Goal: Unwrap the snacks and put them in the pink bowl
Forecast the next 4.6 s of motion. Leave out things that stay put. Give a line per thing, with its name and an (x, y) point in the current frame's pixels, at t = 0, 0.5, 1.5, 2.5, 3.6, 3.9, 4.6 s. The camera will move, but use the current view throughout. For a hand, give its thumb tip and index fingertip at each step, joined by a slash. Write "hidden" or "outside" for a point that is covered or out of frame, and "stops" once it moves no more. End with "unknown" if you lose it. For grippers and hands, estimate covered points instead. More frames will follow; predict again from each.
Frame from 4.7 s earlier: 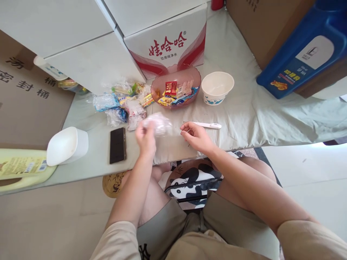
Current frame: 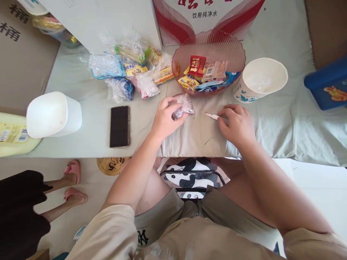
reddish-brown snack packet: (183, 107) (186, 108) (191, 111) (165, 92) (188, 115) (188, 115) (191, 114)
clear plastic wrap sheet: (183, 105) (186, 106) (193, 109) (166, 90) (191, 113) (186, 112) (190, 114)
white utility knife: (216, 117) (215, 113) (209, 108) (207, 116) (216, 110) (214, 109) hidden
left hand: (183, 112)/(183, 107) (180, 111)/(181, 109) (194, 119)/(192, 103) (171, 97)/(158, 84) (177, 96)/(172, 98) (166, 95)/(160, 88) (166, 101)/(167, 103)
right hand: (219, 119)/(218, 115) (216, 119)/(214, 114) (211, 115)/(208, 111) (210, 120)/(206, 116) (217, 116)/(213, 110) (213, 115)/(210, 109) (215, 120)/(208, 122)

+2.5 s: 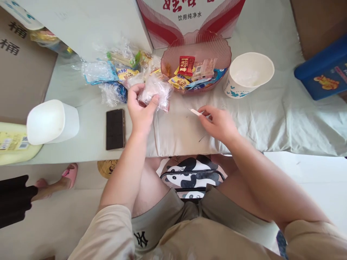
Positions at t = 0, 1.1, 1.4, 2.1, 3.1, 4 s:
reddish-brown snack packet: (156, 93) (179, 114) (180, 115) (182, 113) (192, 118) hidden
clear plastic wrap sheet: (156, 91) (181, 111) (177, 111) (180, 113) (180, 132) (180, 115)
white utility knife: (198, 114) (204, 107) (203, 107) hidden hidden (213, 122)
left hand: (161, 97)/(148, 85) (166, 96)/(162, 99) (157, 96)/(151, 89) (157, 102)/(157, 103) (182, 117)/(181, 113) (160, 100)/(158, 103)
right hand: (201, 117)/(198, 114) (206, 113)/(202, 107) (203, 112)/(201, 107) (203, 117)/(197, 119) (194, 124)/(189, 109) unknown

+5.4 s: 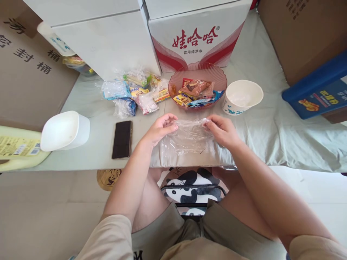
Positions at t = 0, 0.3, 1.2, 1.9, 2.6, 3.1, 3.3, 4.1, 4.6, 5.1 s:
clear plastic wrap sheet: (187, 139) (187, 140) (183, 134) (182, 133) (183, 136) (188, 128) (189, 127) (186, 126) (187, 123) (188, 125)
left hand: (179, 128)/(177, 121) (182, 128)/(179, 124) (170, 116)/(167, 118) (168, 116)/(164, 117) (173, 119)/(171, 121) (166, 114)/(162, 114) (174, 127)/(169, 110) (160, 111)/(155, 99) (169, 118)/(158, 102) (167, 118)/(165, 118)
right hand: (205, 123)/(204, 128) (204, 124)/(204, 130) (202, 128)/(200, 125) (202, 128)/(200, 122) (203, 129)/(199, 124) (213, 115)/(216, 108) (218, 110)/(223, 109) (209, 119)/(216, 104) (216, 117)/(215, 114) (214, 120)/(211, 120)

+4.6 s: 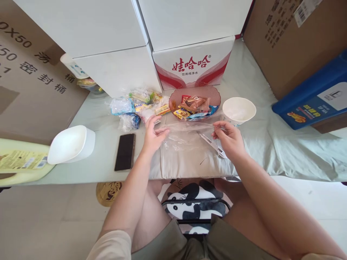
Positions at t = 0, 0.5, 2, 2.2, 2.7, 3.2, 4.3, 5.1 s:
clear plastic wrap sheet: (187, 135) (188, 137) (193, 165) (198, 156) (202, 153) (202, 159) (193, 144) (191, 143)
left hand: (170, 131)/(161, 116) (169, 130)/(167, 131) (183, 138)/(177, 141) (176, 130)/(178, 131) (180, 133)/(184, 134) (195, 147)/(193, 142) (186, 137)/(195, 137) (180, 136)/(178, 136)
right hand: (213, 129)/(212, 127) (212, 132)/(209, 132) (193, 161)/(194, 159) (198, 145)/(201, 147) (203, 138)/(205, 141) (195, 150)/(197, 154) (207, 132)/(209, 137) (210, 134)/(210, 134)

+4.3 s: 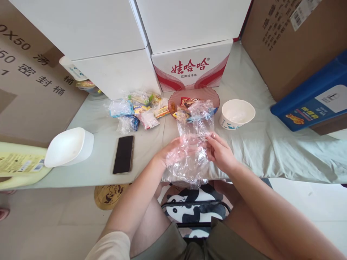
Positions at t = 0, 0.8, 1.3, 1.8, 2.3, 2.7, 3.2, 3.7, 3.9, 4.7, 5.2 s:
left hand: (185, 140)/(195, 140) (179, 139)/(177, 139) (177, 131)/(179, 143) (185, 145)/(179, 141) (183, 142)/(178, 130) (185, 144)/(184, 140) (184, 136)/(178, 137) (184, 136)/(178, 137) (185, 137)/(180, 138) (185, 137)/(182, 141) (183, 136)/(179, 140)
right hand: (206, 135)/(208, 139) (209, 137)/(209, 136) (212, 139)/(209, 156) (200, 150)/(204, 144) (199, 146)/(202, 146) (200, 145)/(203, 144) (200, 144)/(203, 136) (201, 147)/(201, 143) (202, 146)/(201, 146) (202, 146)/(202, 146) (204, 142)/(205, 140)

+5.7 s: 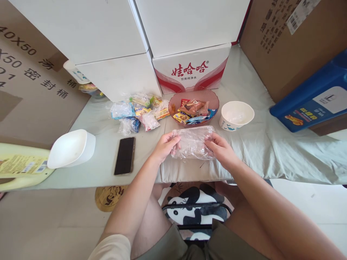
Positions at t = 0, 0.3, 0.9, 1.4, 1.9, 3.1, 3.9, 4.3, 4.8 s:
clear plastic wrap sheet: (192, 143) (192, 144) (200, 137) (193, 143) (190, 136) (253, 112) (246, 115) stops
plastic-wrapped pink and white snack: (150, 121) (150, 121) (150, 121) (150, 121) (150, 121) (150, 121) (151, 122) (201, 142) (197, 151)
left hand: (183, 137)/(179, 140) (180, 135)/(176, 138) (174, 132)/(170, 136) (193, 140)/(192, 133) (192, 138)/(187, 132) (235, 112)/(240, 110) (152, 127)/(150, 115) (194, 156)/(205, 144) (192, 152)/(189, 137)
right hand: (204, 143)/(205, 141) (203, 141)/(204, 141) (212, 136)/(212, 139) (198, 144)/(200, 138) (204, 140)/(203, 140) (208, 146)/(207, 147) (199, 150)/(199, 152) (200, 145)/(198, 140) (203, 146)/(198, 142)

